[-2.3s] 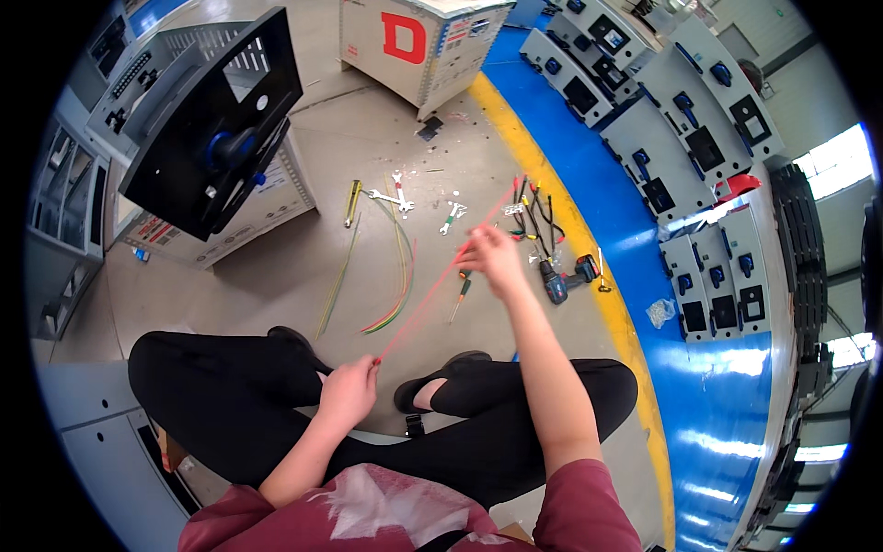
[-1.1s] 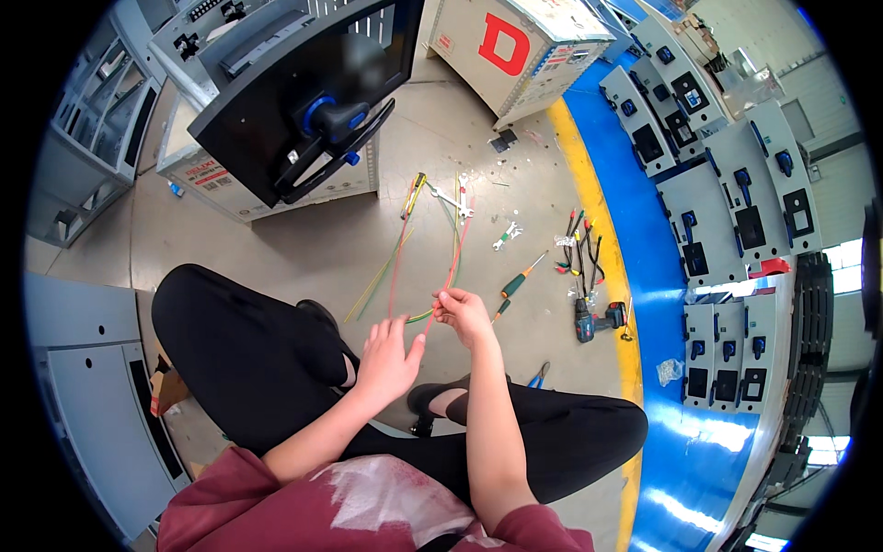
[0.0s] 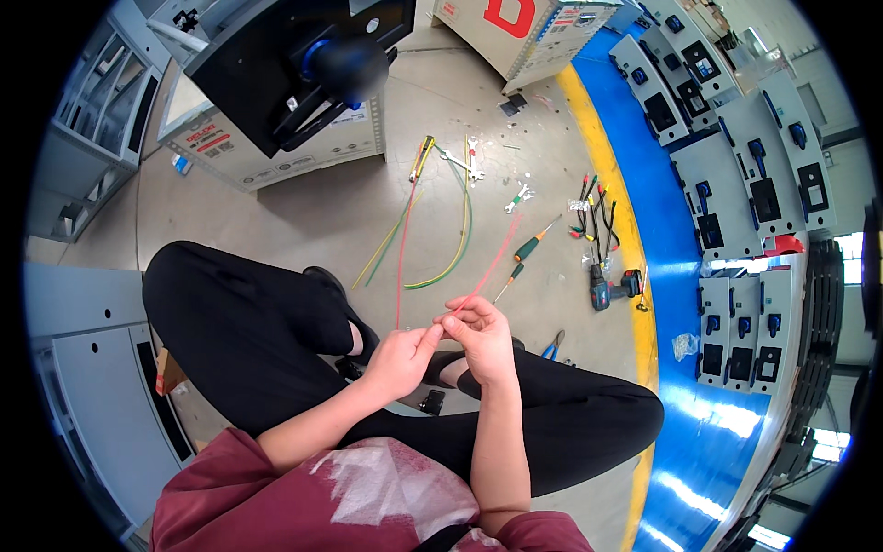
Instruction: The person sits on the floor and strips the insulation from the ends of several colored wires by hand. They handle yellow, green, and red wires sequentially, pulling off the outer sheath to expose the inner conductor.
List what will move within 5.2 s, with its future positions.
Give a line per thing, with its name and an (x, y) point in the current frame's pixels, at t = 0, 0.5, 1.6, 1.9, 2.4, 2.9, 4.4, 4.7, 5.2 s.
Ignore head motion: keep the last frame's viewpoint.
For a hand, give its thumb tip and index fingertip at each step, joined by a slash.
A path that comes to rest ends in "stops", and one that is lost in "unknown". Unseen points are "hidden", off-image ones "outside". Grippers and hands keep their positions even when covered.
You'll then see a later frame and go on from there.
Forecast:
red wire: (484, 279) (513, 302) (497, 344) (492, 333) (484, 334) (490, 334) (489, 330) (489, 336) (476, 307)
left hand: (440, 329)/(430, 349) (431, 357)/(412, 371) (402, 393)/(382, 398) (400, 391)/(382, 398) (405, 372)/(392, 379) (399, 373)/(382, 387) (392, 373)/(371, 395) (395, 373)/(377, 395) (394, 363)/(380, 388)
right hand: (449, 317)/(451, 303) (531, 289)/(532, 278) (586, 293)/(566, 292) (564, 286)/(549, 282) (559, 286)/(548, 275) (575, 295)/(569, 286) (564, 296)/(558, 290) (580, 296)/(556, 298) (492, 295)/(483, 292)

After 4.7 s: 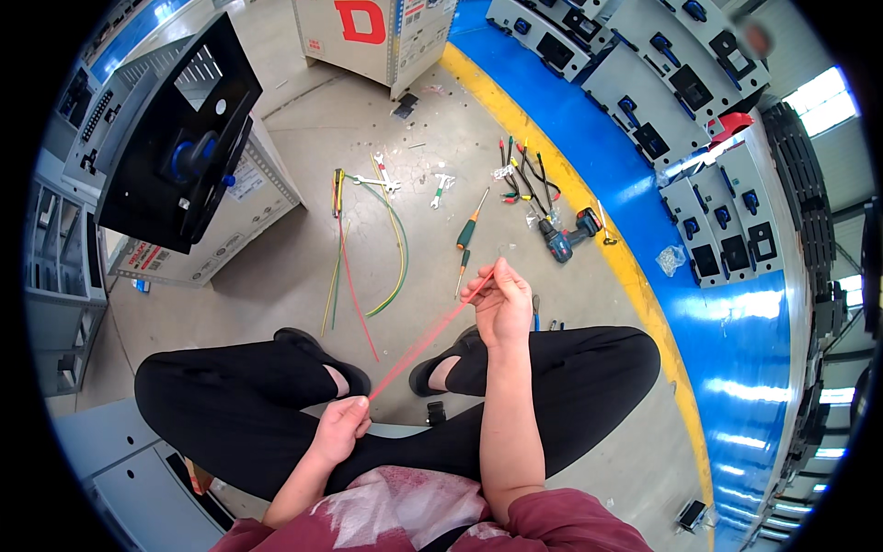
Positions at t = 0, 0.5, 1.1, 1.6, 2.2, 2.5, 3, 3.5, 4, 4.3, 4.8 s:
red wire: (430, 334) (411, 311) (400, 300) (395, 300) (403, 291) (382, 275) (373, 277) (339, 287) stops
yellow wire: (399, 255) (399, 255) (399, 255) (399, 255) (399, 255) (399, 255) (399, 255) (402, 249) (399, 244) (378, 264) (413, 298)
left hand: (363, 399)/(357, 425) (360, 390)/(359, 417) (355, 382)/(358, 409) (353, 383)/(355, 409) (358, 387)/(366, 403) (354, 383)/(368, 396) (379, 398)/(374, 397) (385, 406)/(376, 409) (368, 384)/(362, 384) (317, 350)/(304, 330) (375, 358)/(377, 375)
right hand: (506, 261)/(483, 272) (418, 295)/(412, 296) (382, 322)/(380, 316) (379, 324)/(373, 322) (384, 317)/(376, 317) (362, 338)/(355, 337) (366, 308)/(362, 307) (396, 296)/(407, 306) (388, 291)/(389, 298) (366, 276)/(365, 282) (383, 335)/(377, 328)

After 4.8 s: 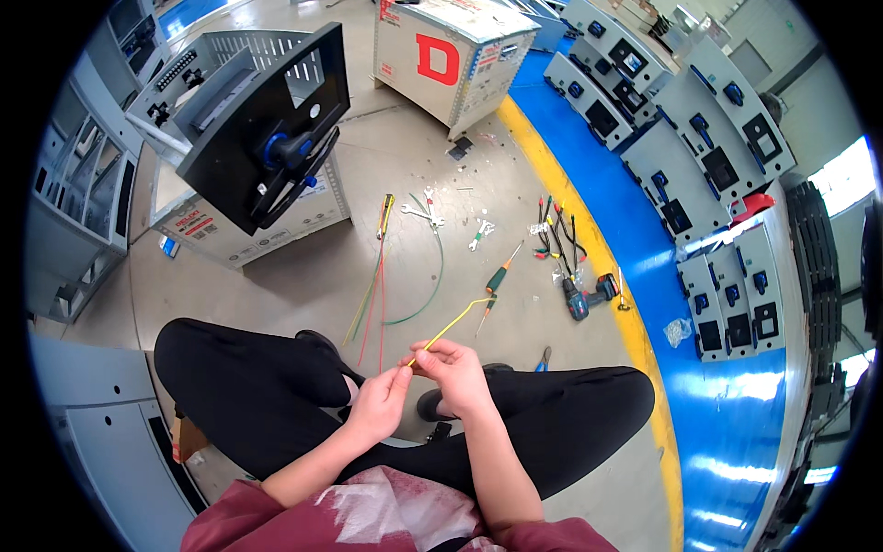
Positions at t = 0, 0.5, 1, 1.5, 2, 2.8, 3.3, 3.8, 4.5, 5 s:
yellow wire: (450, 326) (566, 318) (552, 326) (498, 348) (490, 334) (488, 331) (499, 335) (505, 337) (511, 348) (505, 342)
left hand: (407, 372)/(403, 389) (407, 411)/(392, 422) (430, 406)/(427, 415) (452, 356)/(456, 361) (456, 361)/(459, 360) (448, 360)/(449, 350) (449, 361)/(450, 351) (452, 367)/(454, 357) stops
right hand: (420, 353)/(414, 346) (552, 317)/(548, 311) (561, 318)/(552, 308) (486, 340)/(486, 337) (500, 330)/(494, 322) (503, 322)/(500, 315) (554, 312)/(547, 301) (545, 317)/(543, 309) (589, 313)/(581, 303) (541, 323)/(534, 316)

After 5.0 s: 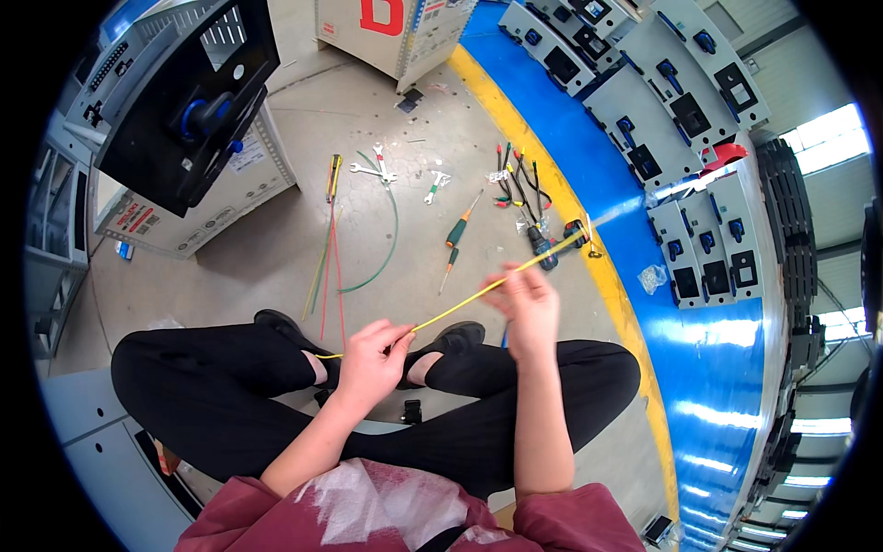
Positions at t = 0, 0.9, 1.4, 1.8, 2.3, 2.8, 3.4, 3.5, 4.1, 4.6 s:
yellow wire: (466, 301) (525, 291) (513, 275) (485, 258) (478, 259) (495, 267) (537, 283) (546, 284) (544, 302) (507, 281)
left hand: (412, 337)/(412, 328) (412, 357)/(410, 356) (407, 349)/(406, 354) (400, 341)/(398, 352) (396, 340)/(395, 350) (399, 349)/(397, 357) (414, 369)/(418, 392) (416, 370)/(420, 393) (408, 378)/(411, 398) (396, 363)/(408, 370)
right hand: (506, 275)/(498, 269) (551, 270)/(544, 263) (493, 287)/(490, 278) (425, 310)/(435, 291) (430, 300)/(437, 281) (476, 280)/(479, 262) (538, 289)/(534, 268) (541, 291)/(538, 274) (564, 290)/(547, 288) (465, 302)/(461, 293)

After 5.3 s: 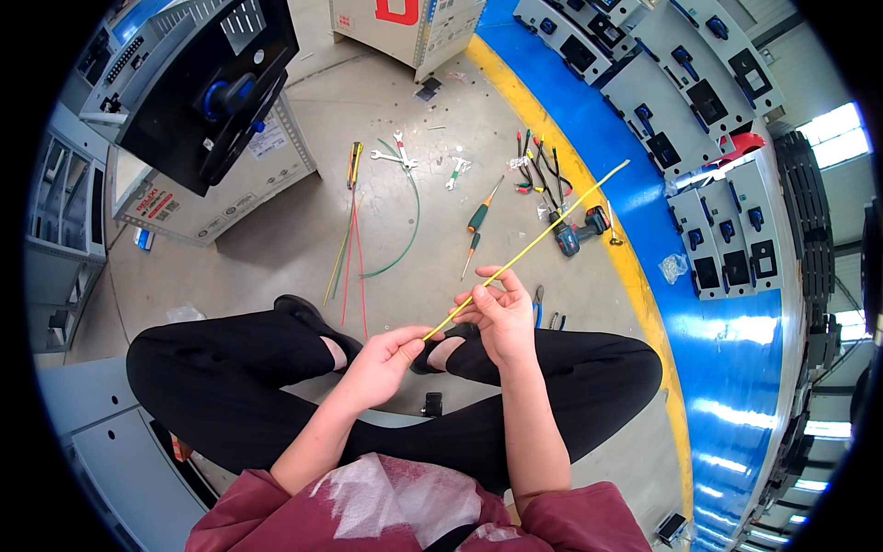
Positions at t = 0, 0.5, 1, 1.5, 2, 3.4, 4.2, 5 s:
yellow wire: (520, 255) (489, 249) (496, 256) (527, 265) (505, 281) (507, 235) (489, 295) (466, 261)
left hand: (423, 338)/(440, 335) (409, 330)/(412, 329) (413, 333)/(416, 333) (412, 332)/(395, 344) (412, 326)/(408, 322) (428, 336)/(436, 344) (425, 338)/(426, 340) (412, 313)/(416, 315)
right hand: (478, 285)/(476, 271) (424, 311)/(422, 300) (453, 291)/(438, 292) (474, 287)/(457, 289) (471, 292)/(457, 292) (457, 304)/(448, 295) (501, 283)/(478, 291) (466, 256)/(457, 254)

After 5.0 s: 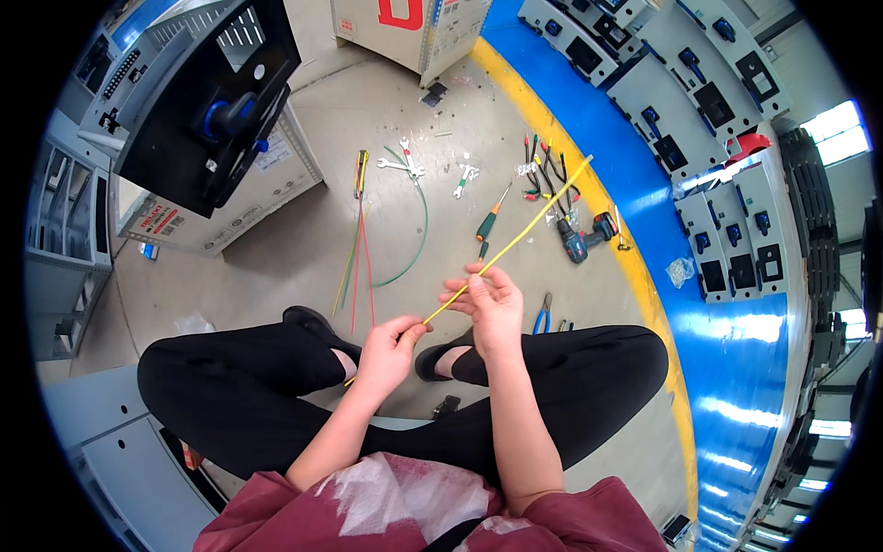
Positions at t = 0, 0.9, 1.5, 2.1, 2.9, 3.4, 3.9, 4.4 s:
yellow wire: (476, 277) (645, 287) (647, 268) (605, 246) (574, 248) (551, 248) (555, 242) (553, 224)
left hand: (423, 329)/(426, 330) (455, 379)/(459, 391) (418, 370)/(425, 377) (416, 343)/(419, 344) (407, 326)/(406, 327) (410, 332)/(412, 329) (413, 328)/(414, 325) (418, 325)/(419, 321)
right hand: (477, 273)/(467, 270) (659, 295)/(670, 270) (749, 243)/(752, 207) (731, 191)/(725, 158) (728, 169)/(682, 173) (707, 153)/(671, 153) (706, 152)/(675, 144) (618, 161)/(597, 162)

